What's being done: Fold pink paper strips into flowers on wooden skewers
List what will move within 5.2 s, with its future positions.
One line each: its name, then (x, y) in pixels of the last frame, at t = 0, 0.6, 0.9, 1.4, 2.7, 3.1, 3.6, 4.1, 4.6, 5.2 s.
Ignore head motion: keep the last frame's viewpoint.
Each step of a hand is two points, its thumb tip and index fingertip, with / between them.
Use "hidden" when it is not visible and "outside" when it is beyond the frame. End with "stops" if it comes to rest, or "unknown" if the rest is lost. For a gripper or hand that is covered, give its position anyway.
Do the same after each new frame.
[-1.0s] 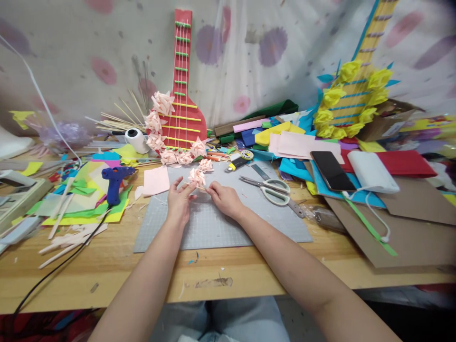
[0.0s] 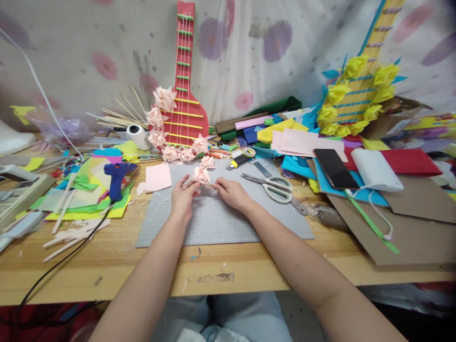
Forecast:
pink paper flower: (202, 175) (198, 176) (198, 179) (197, 180) (198, 176) (199, 174) (193, 179) (188, 177) (202, 183) (204, 184)
wooden skewer: (209, 185) (206, 184) (207, 186) (206, 188) (207, 187) (207, 185) (205, 190) (206, 187) (216, 185) (217, 177)
left hand: (201, 183)/(191, 175) (198, 180)/(185, 179) (197, 180)/(183, 180) (192, 182)/(178, 178) (199, 183)/(184, 177) (198, 183)/(187, 176) (195, 179)/(186, 177) (188, 176)/(176, 175) (203, 181)/(192, 176) (207, 183)/(193, 172)
right hand: (214, 185)/(214, 189) (212, 187)/(212, 188) (212, 187)/(212, 188) (210, 189)/(210, 191) (210, 189)/(210, 191) (210, 188)/(211, 188) (206, 194)/(209, 193) (212, 189)/(213, 188) (213, 186)/(217, 183) (214, 183)/(216, 182)

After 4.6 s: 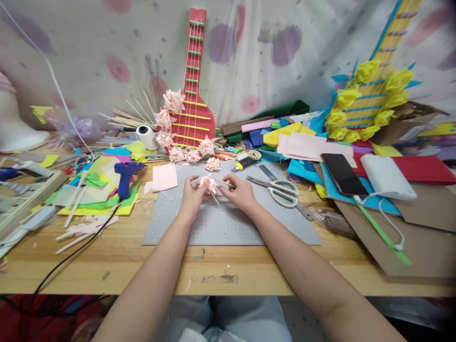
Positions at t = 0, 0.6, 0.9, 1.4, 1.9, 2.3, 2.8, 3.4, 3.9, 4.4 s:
pink paper flower: (208, 184) (210, 185) (214, 184) (225, 179) (228, 178) (230, 175) (231, 174) (222, 175) (208, 168) (205, 171)
wooden skewer: (222, 186) (223, 179) (220, 179) (241, 169) (244, 166) (246, 166) (247, 165) (237, 167) (226, 177) (216, 183)
left hand: (209, 182)/(198, 177) (213, 184)/(199, 173) (219, 190)/(204, 170) (215, 185)/(208, 172) (218, 189)/(210, 175) (222, 191)/(216, 181) (226, 193)/(219, 183) (216, 183)/(213, 184) (206, 177)/(205, 177) (207, 184)/(204, 178)
right hand: (219, 187)/(223, 184) (220, 184)/(221, 183) (216, 186)/(217, 183) (229, 174)/(231, 180) (233, 172)/(235, 178) (235, 170)/(236, 177) (236, 170)/(237, 177) (228, 174)/(229, 176) (220, 181)/(221, 179) (220, 183)/(222, 190)

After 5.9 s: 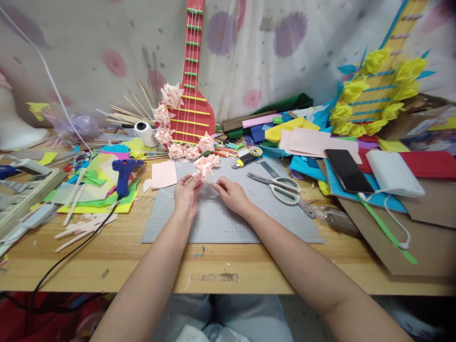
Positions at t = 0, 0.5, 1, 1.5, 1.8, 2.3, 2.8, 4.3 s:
left hand: (200, 175)/(192, 176) (206, 177)/(201, 173) (203, 176)/(196, 173) (201, 174)/(189, 175) (202, 176)/(192, 171) (202, 178)/(190, 174) (200, 177)/(190, 176) (197, 177)/(182, 176)
right hand: (214, 185)/(215, 190) (212, 188)/(208, 186) (216, 186)/(210, 178) (212, 189)/(210, 188) (215, 185)/(216, 189) stops

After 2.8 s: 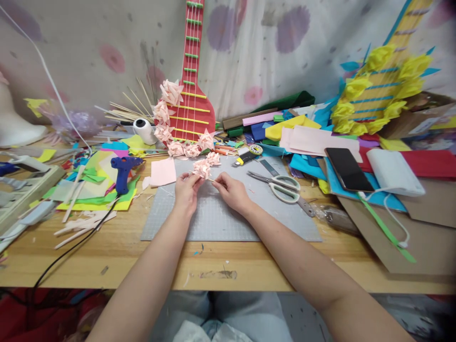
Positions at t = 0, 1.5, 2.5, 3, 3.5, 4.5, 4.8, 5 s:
pink paper flower: (202, 168) (202, 171) (203, 172) (205, 173) (199, 177) (183, 173) (191, 153) (195, 160)
wooden skewer: (211, 181) (211, 181) (212, 183) (215, 181) (215, 180) (224, 169) (228, 165) (228, 167)
left hand: (200, 175)/(189, 174) (196, 175)/(182, 173) (202, 178)/(184, 173) (204, 175)/(188, 169) (204, 173)/(193, 170) (184, 167)/(176, 166) (197, 156)/(183, 149) (193, 173)/(186, 162)
right hand: (214, 183)/(215, 185) (213, 185)/(214, 187) (213, 184)/(214, 188) (215, 182)/(216, 187) (217, 181)/(217, 187) (228, 174)/(230, 178) stops

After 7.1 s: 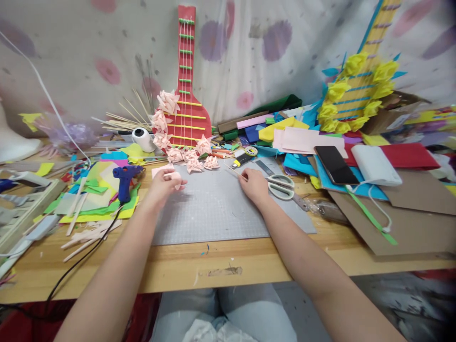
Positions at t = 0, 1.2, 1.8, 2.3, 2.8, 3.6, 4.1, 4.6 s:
small pink paper petal: (175, 177) (212, 187) (205, 185) (199, 183) (199, 187) stops
yellow paper sheet: (109, 177) (109, 177) (109, 177) (109, 177) (109, 177) (106, 179) (98, 182) (101, 178)
pale pink paper strip: (68, 203) (68, 203) (68, 203) (68, 203) (68, 203) (68, 203) (87, 202) (85, 195)
pale pink paper rectangle: hidden hidden hidden hidden hidden (97, 174) (87, 165) (97, 158)
left hand: (182, 179)/(175, 171) (207, 188)/(205, 180) (202, 186)/(195, 177) (194, 182)/(190, 174) (110, 180)/(97, 180) (111, 192)/(94, 191) (80, 168)/(74, 174) (92, 159)/(88, 163)
right hand: (239, 176)/(241, 178) (217, 184)/(217, 178) (216, 183)/(217, 178) (217, 184)/(217, 178) (220, 185)/(219, 181) stops

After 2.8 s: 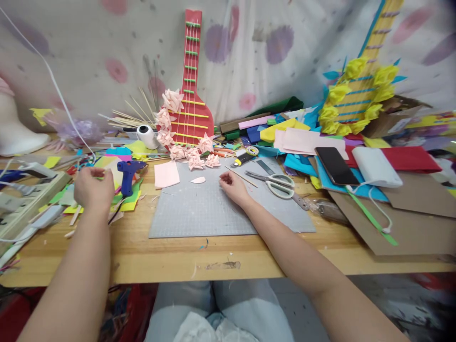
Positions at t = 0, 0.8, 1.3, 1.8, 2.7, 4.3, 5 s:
yellow paper sheet: (114, 171) (110, 173) (103, 174) (107, 171) (209, 187) hidden (102, 166)
pale pink paper strip: (68, 196) (68, 196) (92, 193) (91, 185) (206, 202) (191, 213) (192, 212)
pale pink paper rectangle: hidden (103, 167) (94, 158) (103, 151) (216, 175) (221, 186) (227, 184)
left hand: (115, 173)/(103, 172) (115, 185)/(99, 183) (88, 160)/(82, 164) (99, 151)/(96, 155) (199, 190)/(197, 178) unknown
right hand: (221, 181)/(220, 178) (221, 182)/(220, 179) (221, 182)/(220, 179) (220, 183)/(219, 180) (207, 185)/(206, 179) (218, 180)/(217, 181) (225, 181)/(225, 182)

